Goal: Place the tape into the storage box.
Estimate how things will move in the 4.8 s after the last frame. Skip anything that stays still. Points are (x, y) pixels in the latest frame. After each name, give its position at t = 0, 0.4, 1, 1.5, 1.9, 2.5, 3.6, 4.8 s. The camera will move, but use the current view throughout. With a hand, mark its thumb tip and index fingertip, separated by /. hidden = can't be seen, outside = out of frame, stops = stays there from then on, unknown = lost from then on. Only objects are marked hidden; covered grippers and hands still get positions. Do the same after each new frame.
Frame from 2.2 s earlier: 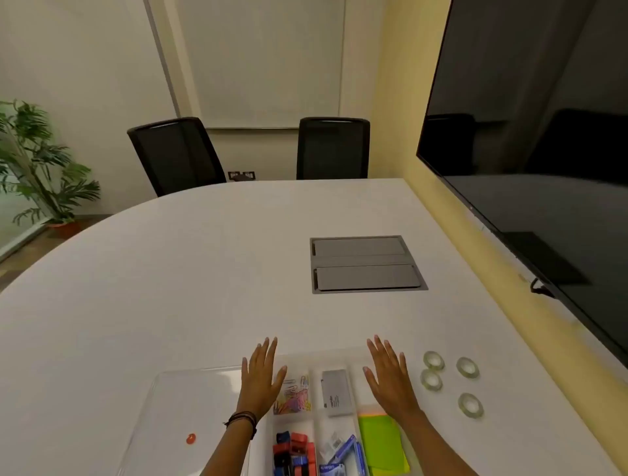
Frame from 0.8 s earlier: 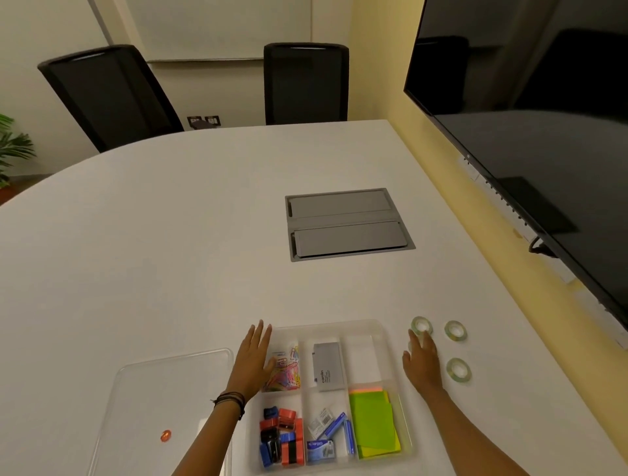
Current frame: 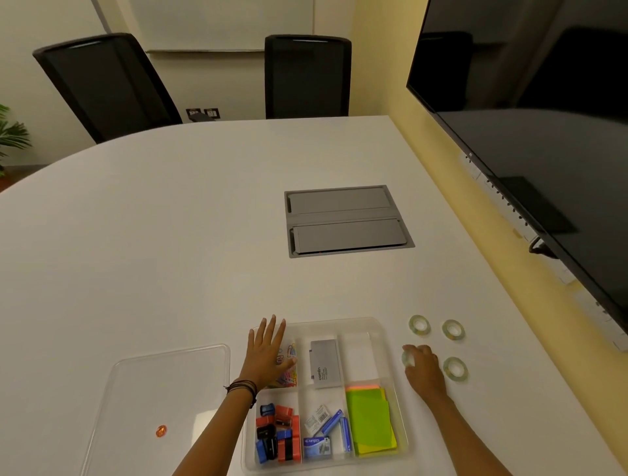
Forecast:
clear tape roll: (409, 358) (367, 325) (345, 344) stops
clear tape roll: (419, 325) (419, 325) (419, 325) (419, 325) (418, 325) (412, 337) (360, 344) (361, 344)
left hand: (298, 349)/(282, 328) (299, 357)/(282, 322) (302, 369)/(282, 324) stops
right hand: (414, 369)/(406, 349) (368, 322)/(364, 313) (344, 347)/(345, 331) (389, 316)/(378, 309) (420, 316)/(416, 306) (415, 355)/(409, 330) (360, 349)/(351, 330) (442, 377)/(452, 359)

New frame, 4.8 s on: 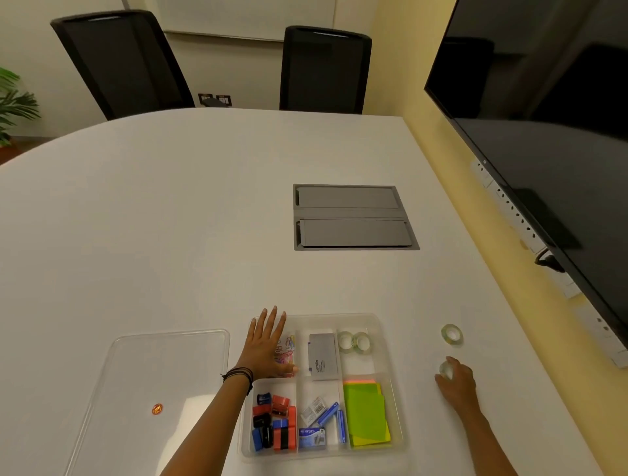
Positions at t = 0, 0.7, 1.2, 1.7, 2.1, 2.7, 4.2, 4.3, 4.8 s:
clear tape roll: (447, 370) (399, 345) (355, 357) (350, 361) stops
clear tape roll: (452, 334) (452, 334) (452, 334) (452, 334) (452, 334) (452, 334) (414, 357) (408, 365) (404, 369)
right hand: (438, 379)/(449, 363) (394, 345)/(398, 334) (346, 357)/(352, 343) (344, 362)/(348, 349) (370, 347)/(364, 337) (423, 347)/(439, 331) (406, 382)/(404, 358) (411, 381)/(407, 357) (396, 380)/(401, 364)

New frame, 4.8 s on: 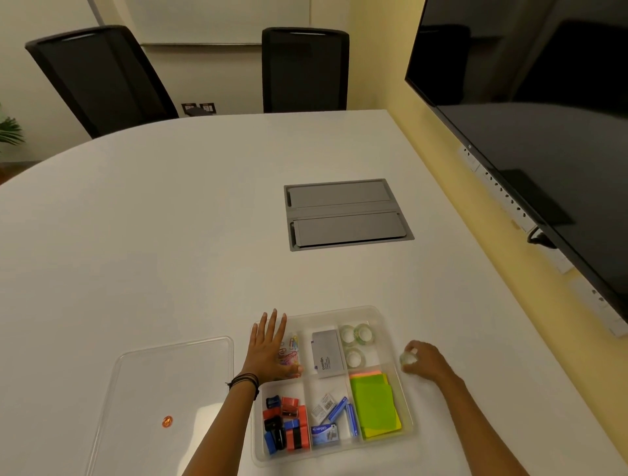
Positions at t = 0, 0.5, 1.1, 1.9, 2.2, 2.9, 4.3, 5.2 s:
clear tape roll: (364, 335) (364, 335) (364, 335) (350, 332) (348, 333) hidden (350, 333) (354, 332)
clear tape roll: (408, 358) (366, 344) (366, 353) hidden hidden hidden hidden (354, 355)
right hand: (401, 369)/(405, 354) (350, 351)/(360, 335) (365, 346)/(362, 333) (359, 340)/(344, 333) (357, 337)/(350, 320) (347, 339)/(342, 330) (343, 338)/(347, 321) (365, 353)/(355, 355)

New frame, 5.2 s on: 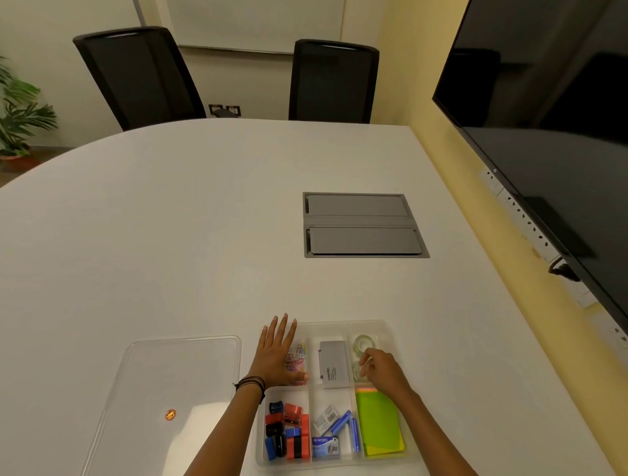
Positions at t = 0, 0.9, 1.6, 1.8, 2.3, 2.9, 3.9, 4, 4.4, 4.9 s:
right hand: (373, 368)/(363, 369) (367, 369)/(367, 367) (376, 364)/(373, 367) (376, 363)/(373, 364) (358, 348)/(364, 331) (363, 350)/(355, 338) (358, 362)/(371, 349) (359, 370)/(372, 361) (355, 373)/(368, 365) (355, 372)/(367, 365)

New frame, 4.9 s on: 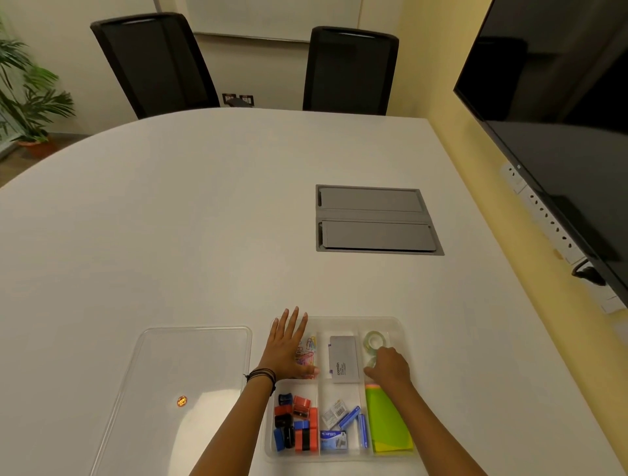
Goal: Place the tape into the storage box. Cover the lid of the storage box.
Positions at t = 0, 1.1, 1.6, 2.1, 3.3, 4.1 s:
clear plastic lid with red sticker: (182, 399) (182, 399) (182, 399) (186, 400) (186, 387) (212, 305)
left hand: (323, 364)/(308, 312) (311, 360)/(304, 320) (208, 394)/(202, 366) (144, 442)/(111, 419) (99, 413)/(103, 413) (114, 302)/(115, 291)
right hand: (365, 368)/(377, 361) (362, 365)/(356, 336) (286, 385)/(282, 353) (224, 475)/(217, 438) (226, 449)/(220, 419) (291, 352)/(301, 309)

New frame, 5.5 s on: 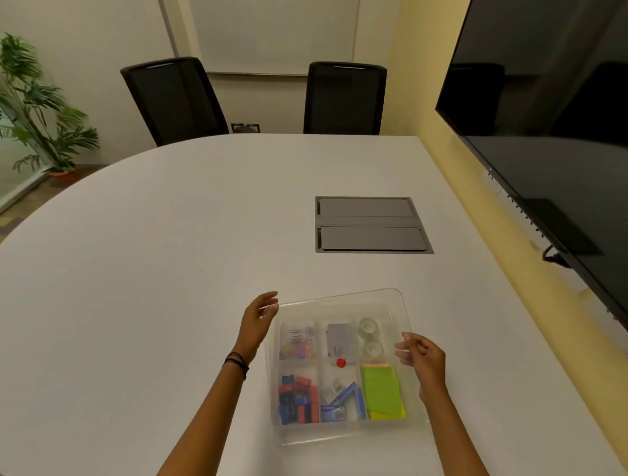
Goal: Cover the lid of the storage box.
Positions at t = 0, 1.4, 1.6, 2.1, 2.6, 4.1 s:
left hand: (276, 305)/(278, 294) (277, 310)/(280, 311) (278, 311)/(280, 311) (278, 307)/(280, 305) (278, 306)/(281, 306) (300, 346)/(289, 324)
right hand: (406, 338)/(402, 336) (389, 306)/(389, 303) (385, 306)/(386, 305) (385, 307)/(387, 303) (388, 309)/(388, 305) (386, 347)/(388, 331)

